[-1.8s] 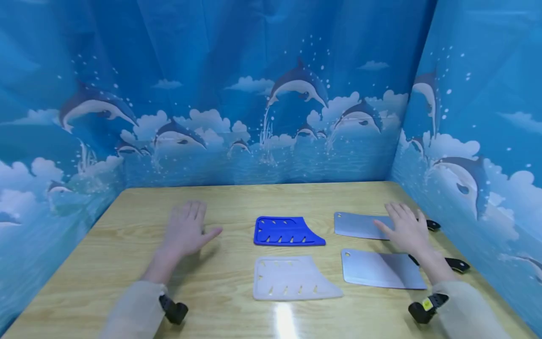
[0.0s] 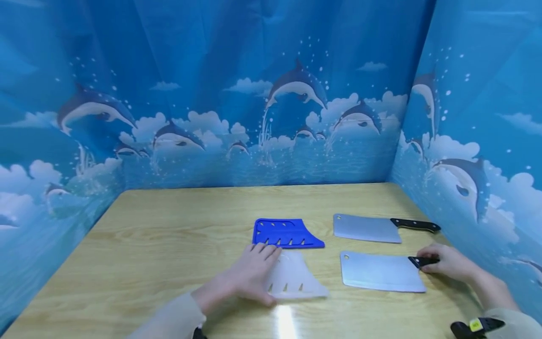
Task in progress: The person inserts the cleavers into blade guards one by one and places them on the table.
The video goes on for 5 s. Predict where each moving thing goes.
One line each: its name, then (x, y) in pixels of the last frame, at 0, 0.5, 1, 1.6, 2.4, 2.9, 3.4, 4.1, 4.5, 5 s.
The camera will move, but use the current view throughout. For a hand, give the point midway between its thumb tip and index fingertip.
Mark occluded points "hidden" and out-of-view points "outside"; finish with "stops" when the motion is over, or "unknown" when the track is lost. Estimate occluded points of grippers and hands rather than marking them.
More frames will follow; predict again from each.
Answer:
translucent white blade guard: (280, 276) (266, 256) (267, 258) (269, 258) (268, 257) (265, 261) (265, 264) (258, 272) (273, 281) (288, 276)
steel cleaver with black handle: (398, 271) (379, 258) (349, 239) (345, 238) (342, 241) (343, 261) (341, 266) (341, 278) (326, 279) (312, 276)
left hand: (278, 273) (262, 256) (261, 257) (263, 258) (259, 256) (255, 262) (253, 263) (244, 268) (254, 275) (274, 272)
right hand: (419, 263) (403, 256) (374, 237) (369, 236) (365, 240) (362, 251) (360, 255) (362, 267) (352, 270) (332, 267)

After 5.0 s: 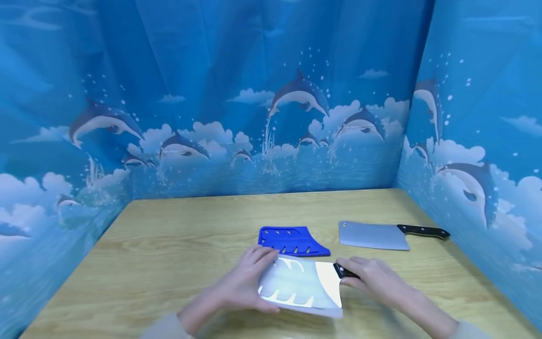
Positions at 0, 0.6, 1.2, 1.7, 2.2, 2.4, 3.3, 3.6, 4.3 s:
translucent white blade guard: (292, 284) (303, 283) (310, 291) (306, 293) stops
steel cleaver with black handle: (317, 283) (322, 281) (328, 288) (325, 289) stops
left hand: (278, 280) (289, 278) (299, 290) (298, 288) (280, 244) (278, 236) (286, 242) (284, 243) (274, 242)
right hand: (336, 275) (340, 270) (346, 279) (346, 275) (385, 237) (396, 229) (413, 225) (413, 230) (406, 234)

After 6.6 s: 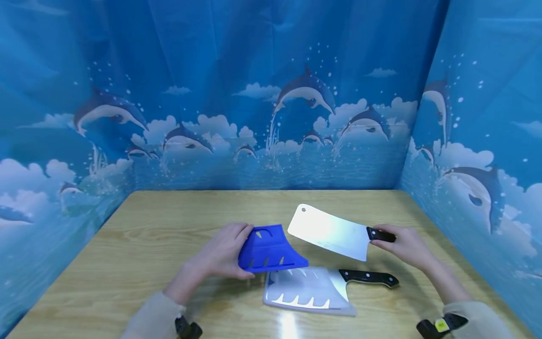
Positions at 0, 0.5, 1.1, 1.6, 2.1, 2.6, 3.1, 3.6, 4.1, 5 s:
blue blade guard: (268, 250) (268, 250) (265, 252) (258, 249) (256, 259) (256, 270) (252, 274) (242, 282) (243, 286) (257, 290)
steel cleaver with black handle: (346, 236) (341, 234) (340, 239) (330, 248) (330, 263) (331, 274) (333, 284) (326, 293) (325, 298) (304, 296)
left hand: (252, 250) (252, 251) (251, 253) (243, 251) (242, 258) (243, 267) (237, 268) (228, 274) (230, 280) (242, 283)
right hand: (373, 236) (369, 234) (366, 238) (357, 249) (357, 255) (352, 263) (357, 275) (353, 284) (353, 286) (335, 289)

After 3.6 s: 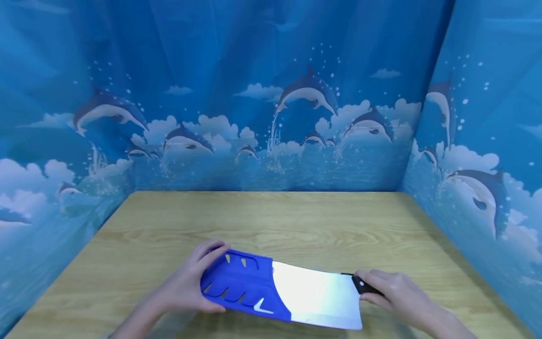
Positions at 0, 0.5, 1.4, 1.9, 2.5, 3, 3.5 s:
blue blade guard: (243, 285) (244, 290) (258, 294) (279, 289) (287, 284) (296, 265) (303, 238)
steel cleaver with black handle: (328, 298) (327, 303) (306, 300) (299, 292) (308, 285) (318, 266) (321, 238)
left hand: (229, 278) (230, 284) (242, 287) (261, 285) (266, 277) (275, 259) (285, 235)
right hand: (356, 288) (356, 291) (337, 294) (326, 289) (335, 279) (349, 260) (373, 234)

